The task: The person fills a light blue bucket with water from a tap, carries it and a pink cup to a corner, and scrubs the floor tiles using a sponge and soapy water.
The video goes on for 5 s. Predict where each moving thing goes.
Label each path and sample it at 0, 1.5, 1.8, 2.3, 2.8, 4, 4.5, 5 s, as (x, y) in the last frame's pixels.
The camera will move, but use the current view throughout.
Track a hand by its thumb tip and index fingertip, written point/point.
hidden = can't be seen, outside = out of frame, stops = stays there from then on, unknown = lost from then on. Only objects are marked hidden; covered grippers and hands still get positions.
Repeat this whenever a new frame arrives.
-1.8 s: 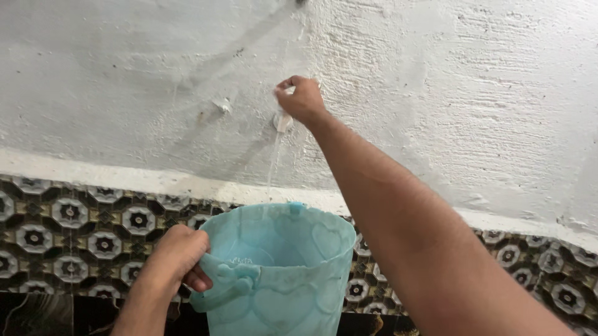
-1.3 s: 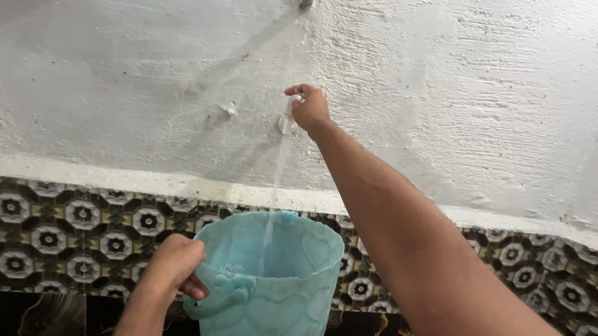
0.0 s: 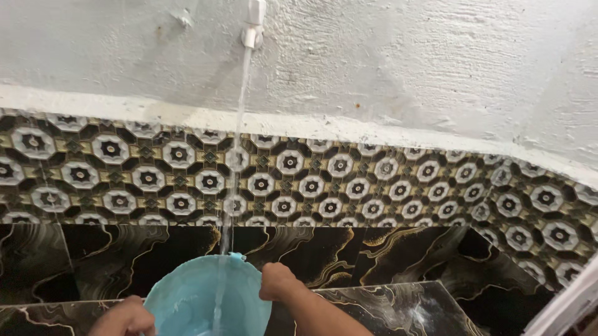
light blue plastic bucket: (209, 301) hidden hidden (251, 287) stops
white plastic tap handle: (256, 9) (264, 5) (256, 2) (243, 14) (237, 17) (229, 21) (229, 14) (228, 12)
left hand: (149, 319)/(148, 302) (178, 250)/(176, 244) (190, 227)/(188, 220) (279, 117)/(236, 100) (285, 61)/(234, 83) (308, 21)/(241, 57) outside/(248, 46) outside/(253, 37)
right hand: (269, 292)/(270, 286) outside outside (252, 8)/(272, 2) (254, 13)/(265, 6) (247, 15)/(254, 12) (253, 13)/(254, 6) (251, 5)/outside

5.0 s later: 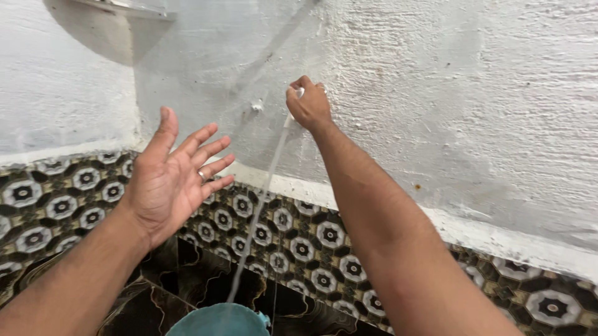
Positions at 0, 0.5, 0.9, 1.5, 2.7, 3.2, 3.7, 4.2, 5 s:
right hand: (291, 91)/(296, 85) (295, 98)/(298, 90) (302, 100)/(296, 93) (289, 99)/(293, 90) (303, 95)/(297, 86) (296, 94)/(299, 89) stops

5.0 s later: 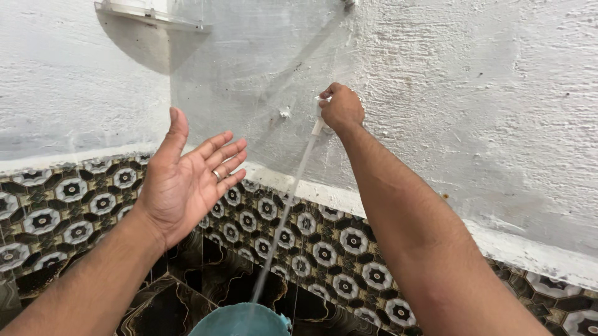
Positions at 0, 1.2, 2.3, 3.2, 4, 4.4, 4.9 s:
left hand: (169, 110)/(225, 139) (179, 116)/(230, 141) (179, 117)/(229, 142) (172, 118)/(224, 143) (167, 121)/(218, 144) (169, 114)/(218, 140) (173, 118)/(219, 142)

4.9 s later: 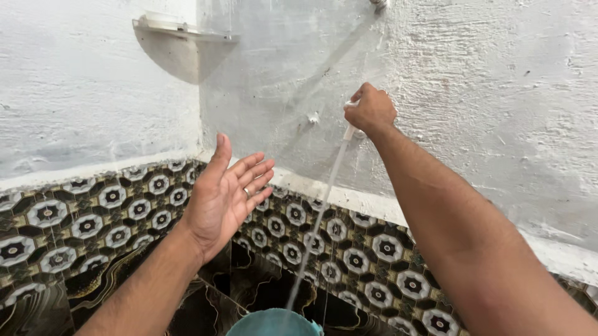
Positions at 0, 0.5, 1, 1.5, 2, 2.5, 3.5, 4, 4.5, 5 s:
light blue plastic bucket: (274, 325) (274, 325) (274, 325) (274, 325) (274, 325) (274, 325) (274, 325) (274, 325) (274, 325) outside
white plastic tap handle: (353, 105) (361, 112) (356, 110) (353, 107) (360, 109) (356, 104) (366, 104) hidden hidden hidden
right hand: (347, 110)/(357, 101) (353, 115)/(360, 104) (349, 118)/(362, 106) (343, 112)/(365, 111) (347, 117)/(382, 107) (343, 115)/(364, 114) (274, 248)/(282, 250) (287, 326)/(294, 326) outside outside

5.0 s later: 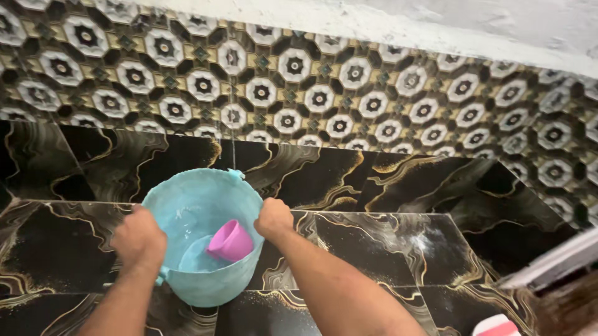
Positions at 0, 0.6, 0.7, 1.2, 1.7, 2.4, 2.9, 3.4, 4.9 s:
light blue plastic bucket: (205, 237) (326, 257) (366, 260) outside outside outside outside stops
pink plastic cup: (230, 242) (346, 263) (388, 268) outside outside outside outside outside (529, 247)
left hand: (153, 228)/(141, 216) (264, 201)/(262, 195) (296, 194)/(296, 189) (493, 246)/(495, 241) outside outside outside outside (534, 227)/(528, 222)
right hand: (261, 224)/(266, 216) (374, 226)/(373, 224) (413, 232)/(412, 233) outside outside outside outside outside (559, 263)/(544, 258)

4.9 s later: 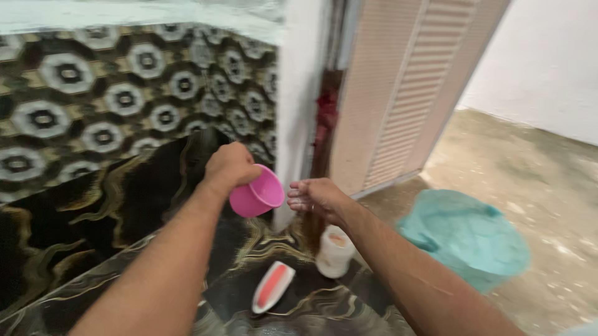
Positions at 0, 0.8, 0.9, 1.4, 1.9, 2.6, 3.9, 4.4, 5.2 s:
pink plastic cup: (257, 192) (166, 207) (155, 203) (145, 193) (163, 191) (283, 220) (301, 237) stops
white and red scrub brush: (273, 287) (273, 287) (273, 287) (273, 287) (273, 287) (273, 287) (191, 210) (194, 216) (222, 211)
left hand: (252, 171)/(250, 168) (157, 187)/(153, 186) (151, 183)/(146, 182) (123, 180)/(119, 181) (146, 173)/(140, 176) (257, 242)/(256, 239) (201, 227)/(180, 216) (197, 237)/(189, 210) (224, 231)/(228, 209)
right hand: (297, 187)/(292, 187) (214, 192)/(208, 196) (204, 199)/(197, 202) (202, 181)/(195, 175) (186, 181)/(186, 188) (298, 210)/(301, 217) (210, 231)/(218, 211) (244, 255)/(241, 217) (242, 243)/(257, 221)

